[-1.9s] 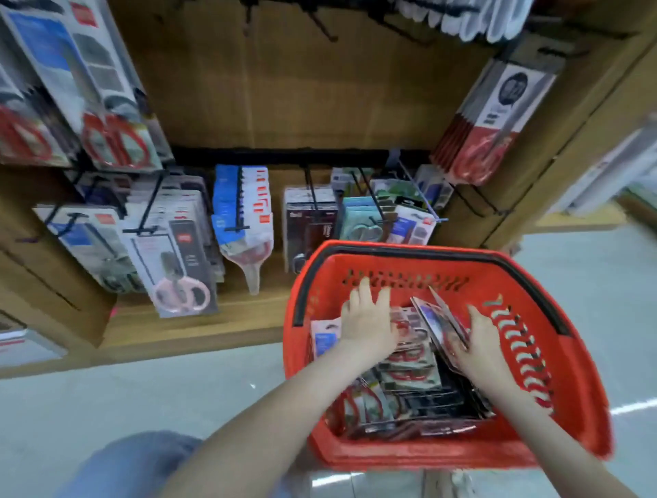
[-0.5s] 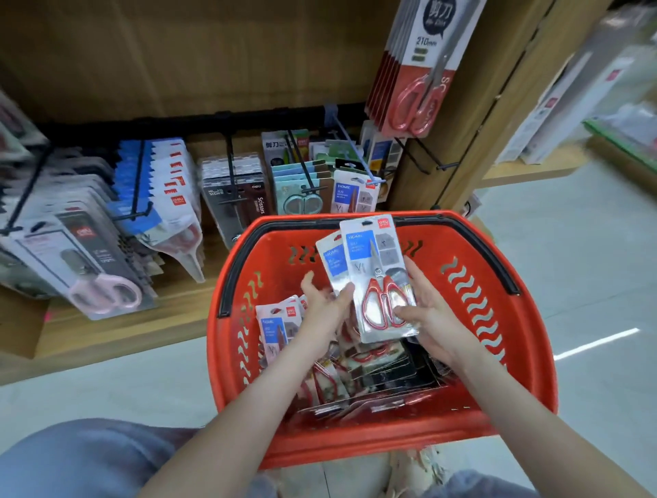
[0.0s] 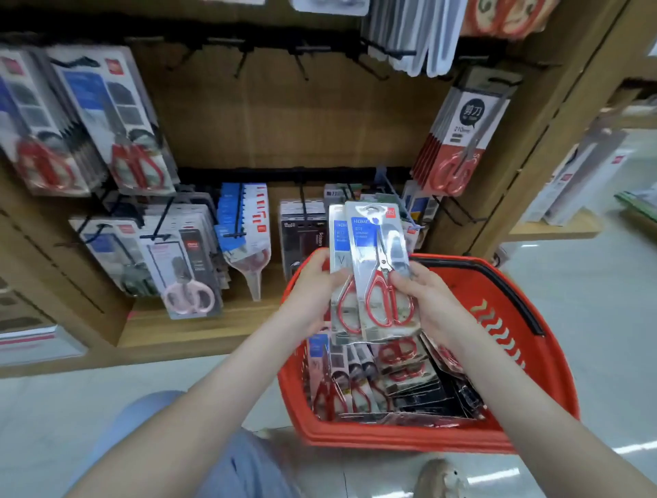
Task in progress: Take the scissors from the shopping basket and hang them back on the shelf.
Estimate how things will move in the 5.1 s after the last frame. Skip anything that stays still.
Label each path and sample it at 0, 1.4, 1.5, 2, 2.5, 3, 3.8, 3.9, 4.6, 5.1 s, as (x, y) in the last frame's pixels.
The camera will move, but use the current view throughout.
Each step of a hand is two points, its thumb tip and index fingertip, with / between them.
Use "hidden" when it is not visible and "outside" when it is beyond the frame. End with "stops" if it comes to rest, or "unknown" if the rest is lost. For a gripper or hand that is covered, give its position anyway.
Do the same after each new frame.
red-handled scissors in white and blue pack: (382, 271) outside (2, 140) (27, 143) outside hidden hidden hidden hidden hidden
red-handled scissors in white and blue pack: (344, 275) outside outside outside (50, 191) (69, 155) (67, 143) stops
left hand: (349, 273)/(350, 256) outside outside outside outside outside (94, 169)/(26, 117) (157, 188)/(114, 136) (346, 366)/(341, 316) (347, 358)/(350, 305)
right hand: (388, 276)/(381, 268) outside/(0, 141) outside/(3, 143) (25, 149)/(32, 145) outside/(34, 106) outside (146, 169)/(126, 113) (219, 214)/(209, 166) (395, 342)/(406, 308) (387, 368)/(391, 330)

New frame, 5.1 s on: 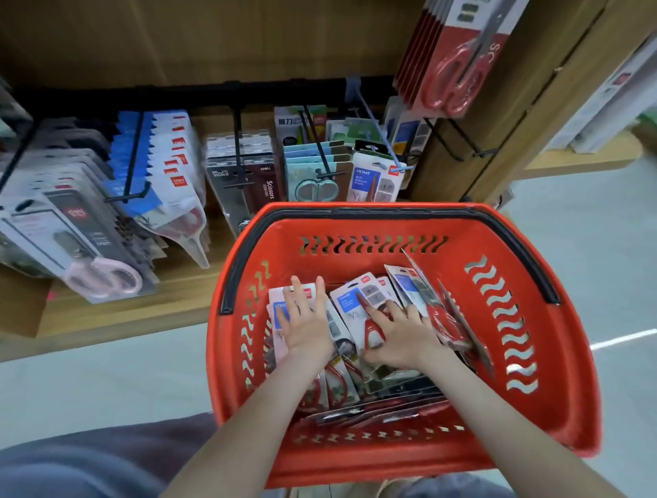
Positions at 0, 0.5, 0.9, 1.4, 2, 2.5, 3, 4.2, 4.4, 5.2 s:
red-handled scissors in white and blue pack: (370, 320) (353, 280) (275, 293) (295, 297) (59, 209) outside outside outside outside outside
red-handled scissors in white and blue pack: hidden hidden (370, 324) (394, 304) (179, 245) outside outside hidden hidden hidden
left hand: (314, 337)/(315, 273) (363, 295)/(347, 276) (276, 297)/(265, 278) (299, 303)/(283, 271) (10, 228)/outside outside outside outside outside (261, 273)/(261, 230)
right hand: (361, 350)/(367, 299) (358, 328)/(378, 274) (347, 348)/(371, 301) (376, 351)/(409, 287) (56, 226)/(156, 185) outside outside outside outside (321, 300)/(334, 246)

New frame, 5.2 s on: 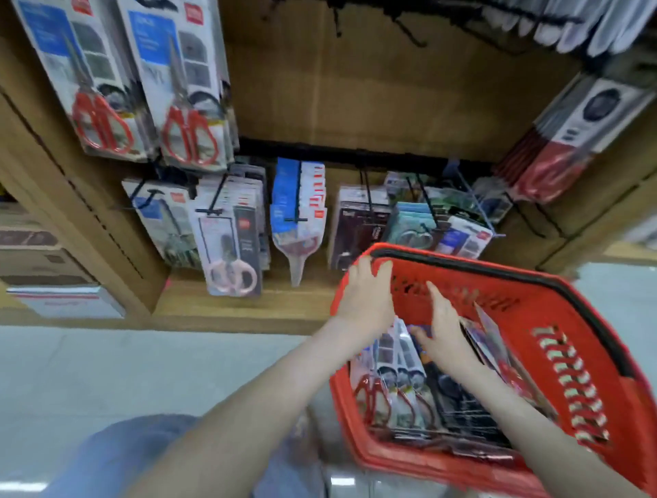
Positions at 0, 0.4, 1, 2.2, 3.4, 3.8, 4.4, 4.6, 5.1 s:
red-handled scissors in white and blue pack: hidden hidden hidden (226, 148) (156, 78) (158, 78) (144, 47) (144, 47) (176, 92)
red-handled scissors in white and blue pack: (372, 375) (372, 375) (390, 372) (110, 183) outside (25, 118) (54, 106) (67, 127) (38, 126)
left hand: (383, 294)/(385, 261) (377, 340)/(386, 302) (394, 322)/(390, 320) (65, 70)/(58, 78) outside outside (10, 47)/outside (3, 65)/(20, 69) outside
right hand: (411, 329)/(428, 287) (386, 335)/(397, 309) (408, 337)/(405, 323) (250, 30)/(236, 43) outside (162, 21)/outside (74, 40)/(81, 66) (112, 49)/(105, 57) (195, 86)/(217, 56)

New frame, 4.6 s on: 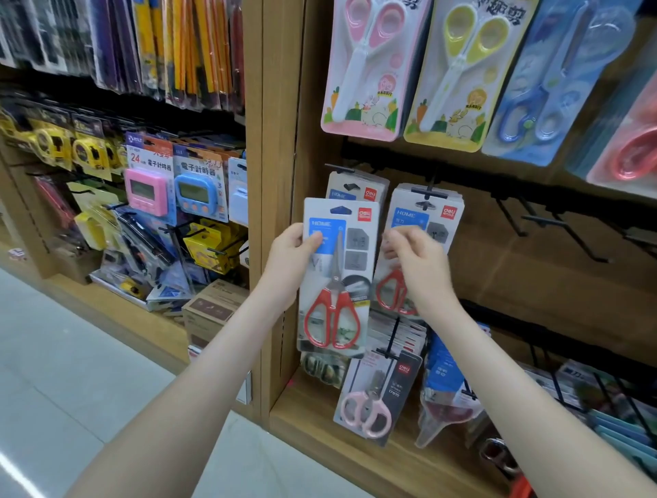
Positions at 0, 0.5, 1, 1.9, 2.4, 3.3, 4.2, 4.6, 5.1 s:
red-handled scissors in white and blue pack: (419, 241) (408, 258) (417, 252) hidden hidden hidden hidden hidden hidden
red-handled scissors in white and blue pack: (337, 275) (318, 270) (353, 273) (409, 271) (419, 253) stops
red-handled scissors in white and blue pack: hidden hidden hidden hidden hidden hidden hidden outside (433, 390)
left hand: (317, 229)/(323, 231) (292, 229)/(298, 230) (331, 228)/(338, 226) (397, 225)/(382, 189) (434, 260)/(407, 206) (540, 407)/(514, 339) outside outside (413, 317)/(420, 316)
right hand: (391, 233)/(383, 236) (424, 256)/(447, 237) (418, 268)/(455, 221) (425, 248)/(442, 193) (440, 283)/(460, 223) (553, 474)/(561, 433) outside outside (640, 387)/(613, 372)

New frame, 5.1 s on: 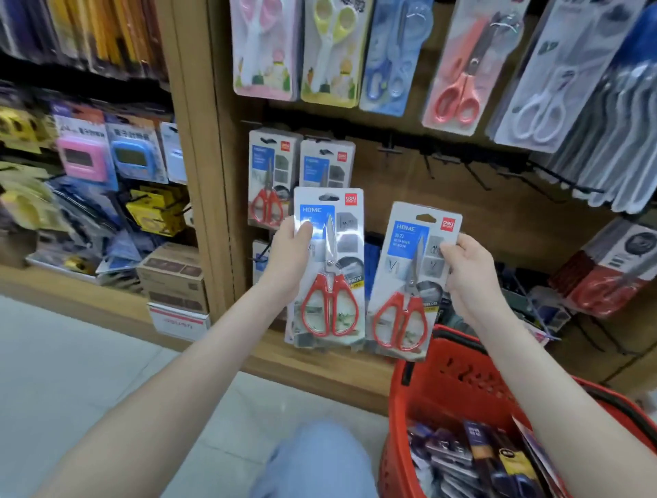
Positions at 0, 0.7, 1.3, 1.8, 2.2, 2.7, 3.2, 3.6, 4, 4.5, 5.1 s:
red-handled scissors in white and blue pack: (328, 267) (317, 276) (306, 232) (319, 213) (325, 196) stops
left hand: (311, 221)/(318, 223) (308, 223)/(310, 225) (294, 190)/(295, 187) (308, 172)/(304, 170) (319, 197)/(315, 156) (323, 206)/(321, 168) (459, 389)/(460, 352) (499, 458)/(495, 438) (543, 472)/(521, 439) outside/(516, 445) outside/(484, 438)
right hand: (442, 245)/(431, 240) (337, 227)/(332, 227) (329, 187)/(318, 161) (339, 171)/(336, 143) (324, 203)/(333, 149) (348, 221)/(365, 172) (475, 426)/(490, 379) (494, 475)/(502, 451) (551, 456)/(574, 450) (536, 474)/(560, 451) (503, 480)/(516, 448)

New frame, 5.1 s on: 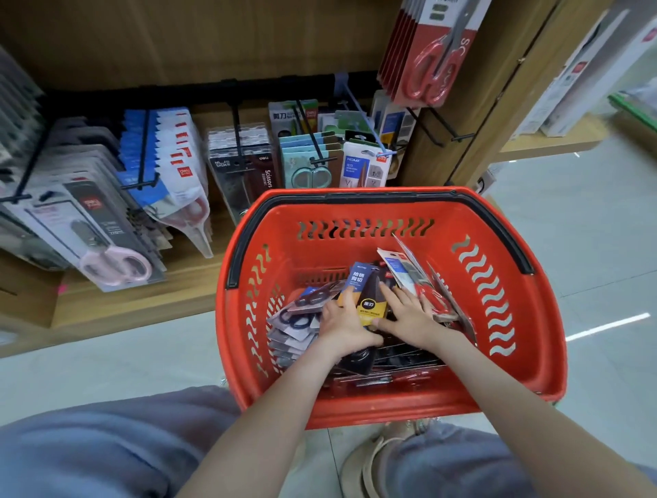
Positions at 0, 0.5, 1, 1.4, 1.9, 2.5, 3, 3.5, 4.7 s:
dark blue scissors in black and yellow pack: (364, 308) (342, 297) (312, 213) (329, 159) (436, 80) (403, 40) (406, 29) (377, 16) (374, 10)
left hand: (382, 340)/(350, 287) (367, 316)/(324, 270) (263, 221)/(282, 204) (285, 163)/(303, 148) (408, 23)/(401, 75) (368, 3)/(370, 38) (374, 3)/(383, 9) outside/(341, 4) (356, 243)/(357, 204)
right hand: (371, 317)/(381, 280) (357, 278)/(345, 272) (314, 149)/(292, 148) (346, 77)/(322, 80) (478, 2)/outside outside outside outside (372, 240)/(385, 183)

